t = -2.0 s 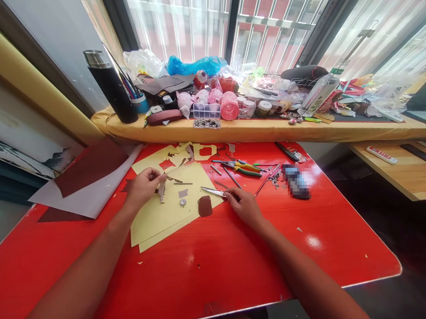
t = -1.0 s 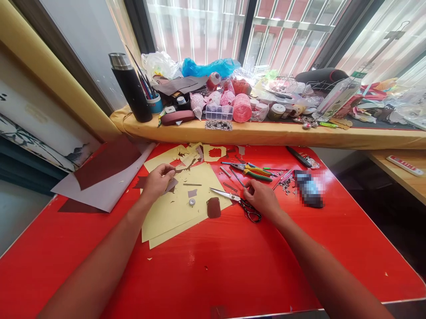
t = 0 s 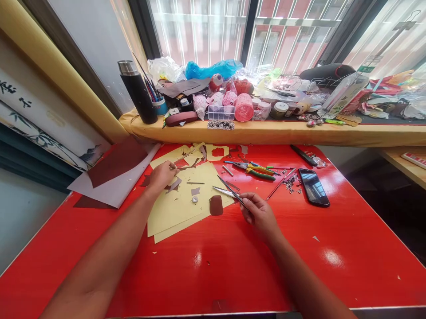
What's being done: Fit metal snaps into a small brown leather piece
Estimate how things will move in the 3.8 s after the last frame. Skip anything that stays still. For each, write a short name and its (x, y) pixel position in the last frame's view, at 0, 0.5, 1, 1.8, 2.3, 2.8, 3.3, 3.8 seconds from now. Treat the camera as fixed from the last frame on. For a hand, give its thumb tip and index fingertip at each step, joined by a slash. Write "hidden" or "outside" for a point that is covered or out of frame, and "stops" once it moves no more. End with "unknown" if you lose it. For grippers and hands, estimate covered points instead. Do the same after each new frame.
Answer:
small brown leather piece: (216, 206) (216, 206) (216, 206) (216, 206) (216, 206) (216, 206) (216, 206) (219, 221)
clear plastic ruler: (183, 166) (179, 155) (180, 153) (173, 139) (204, 176) (204, 191) (202, 197) (209, 202)
thin black pen: (232, 192) (234, 195) (234, 196) (234, 196) (228, 203) (244, 215) (240, 200) (240, 178)
jagged brown leather scrap: (173, 185) (173, 185) (172, 184) (165, 183) stops
left hand: (179, 170)/(175, 170) (178, 164)/(173, 167) (181, 164)/(176, 169) (177, 151)/(178, 152) (218, 196)/(218, 197) (222, 205)/(222, 207) (213, 211)/(216, 211) (214, 214)/(218, 214)
right hand: (243, 198)/(240, 198) (243, 200)/(240, 200) (243, 201)/(240, 200) (243, 201)/(239, 200) (238, 208)/(232, 208) (236, 210)/(228, 209) (241, 195)/(233, 200) (236, 172)/(231, 179)

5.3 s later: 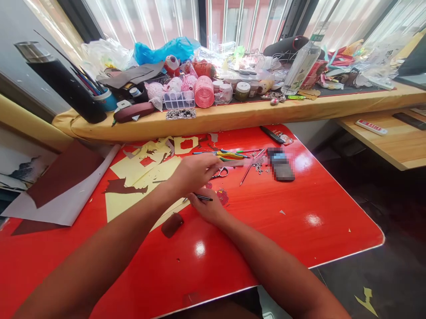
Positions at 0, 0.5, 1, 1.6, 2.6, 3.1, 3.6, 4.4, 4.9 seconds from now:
small brown leather piece: (172, 225) (172, 225) (172, 225) (172, 225) (177, 224) (181, 195) stops
clear plastic ruler: (228, 164) hidden hidden hidden (191, 209) (182, 188) (184, 196) (184, 196) (185, 201)
thin black pen: (200, 197) (200, 200) (197, 198) (201, 195) (201, 195) (201, 183) (204, 177) (204, 171) (207, 170)
left hand: (218, 166)/(219, 169) (239, 168)/(241, 171) (215, 179)/(208, 173) (213, 171)/(215, 169) (173, 221)/(177, 218) (179, 191)/(174, 192) (164, 201)/(168, 199) (166, 200)/(172, 197) (176, 216)/(171, 211)
right hand: (188, 193)/(188, 202) (189, 198)/(190, 206) (185, 196)/(184, 201) (189, 191)/(187, 196) (188, 190)/(188, 195) (192, 181)/(193, 187) (199, 170)/(202, 180) (200, 167)/(199, 176) (202, 166)/(201, 176)

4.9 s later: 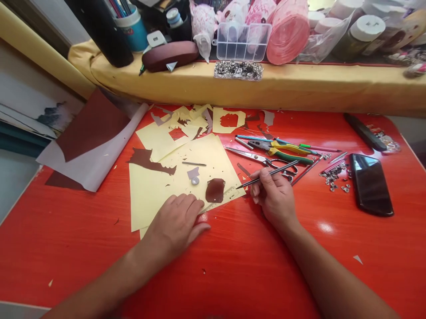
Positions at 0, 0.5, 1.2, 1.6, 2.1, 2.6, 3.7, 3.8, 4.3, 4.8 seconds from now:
clear plastic ruler: (220, 201) (224, 212) (226, 205) (209, 195) stops
thin black pen: (268, 175) (270, 181) (269, 180) (261, 186) (239, 185) (240, 185) (240, 185) (240, 185) (240, 185) (255, 185)
left hand: (206, 218)/(200, 210) (199, 217)/(200, 221) (209, 210)/(218, 207) (214, 219)/(222, 206) (215, 221)/(221, 204) stops
right hand: (262, 168)/(252, 178) (266, 173)/(254, 182) (263, 174)/(252, 181) (245, 180)/(236, 177) (231, 184)/(220, 174) (230, 185)/(221, 174) (230, 184)/(221, 175) (230, 184)/(220, 175) (230, 184)/(220, 175) (242, 179)/(234, 175)

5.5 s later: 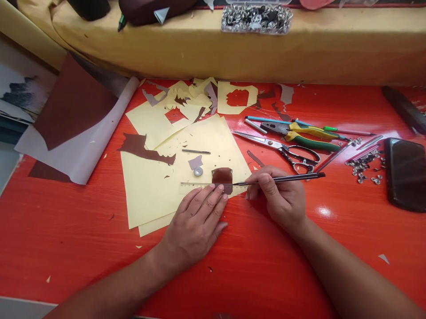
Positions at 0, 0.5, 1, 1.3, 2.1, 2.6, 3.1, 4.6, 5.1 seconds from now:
thin black pen: (278, 179) (275, 178) (272, 177) (271, 178) (269, 179) (271, 176) (270, 178) (269, 178) (268, 184)
right hand: (259, 175)/(247, 183) (256, 173)/(245, 182) (252, 173)/(243, 183) (250, 174)/(242, 184) (249, 173)/(243, 185) (253, 170)/(244, 183) (250, 172)/(243, 186) (249, 173)/(244, 188) (245, 178)/(242, 191)

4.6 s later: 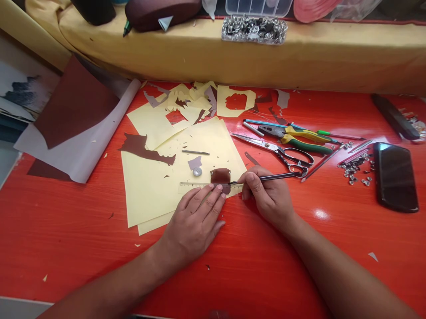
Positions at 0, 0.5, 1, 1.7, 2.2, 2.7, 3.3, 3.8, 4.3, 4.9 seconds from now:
thin black pen: (265, 178) (264, 184) (266, 180) (263, 183) (265, 179) (263, 184) (268, 183) (266, 183) (271, 182) (273, 182)
right hand: (247, 173)/(242, 187) (242, 178)/(240, 191) (249, 174)/(241, 186) (243, 177)/(239, 189) (247, 173)/(240, 186) (244, 176)/(239, 189) (246, 176)/(244, 192) (243, 176)/(242, 191) (253, 174)/(247, 189) (256, 171)/(249, 186)

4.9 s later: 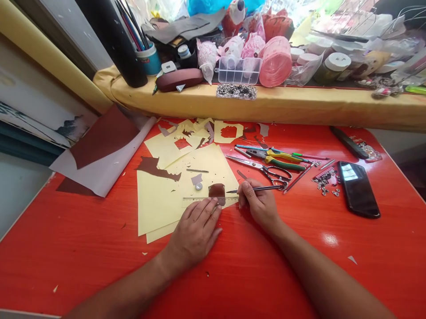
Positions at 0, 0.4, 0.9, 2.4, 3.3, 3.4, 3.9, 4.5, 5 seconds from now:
small brown leather piece: (217, 194) (217, 194) (217, 194) (217, 194) (217, 194) (217, 194) (219, 195) (220, 193) (206, 173)
thin black pen: (256, 190) (254, 189) (254, 189) (259, 190) (255, 196) (255, 196) (249, 199) (247, 189) (232, 175)
left hand: (220, 225)/(222, 206) (220, 225)/(223, 208) (220, 225)/(222, 208) (220, 226)/(223, 212) (221, 237)/(221, 239) (220, 237)/(222, 240) (211, 218)/(219, 208) (216, 192)/(216, 195) (195, 178)/(197, 177)
right hand: (243, 182)/(239, 195) (241, 182)/(238, 196) (240, 183)/(237, 197) (248, 181)/(243, 192) (244, 187)/(240, 194) (244, 187)/(240, 194) (235, 190)/(233, 192) (250, 186)/(231, 179) (226, 191)/(221, 185)

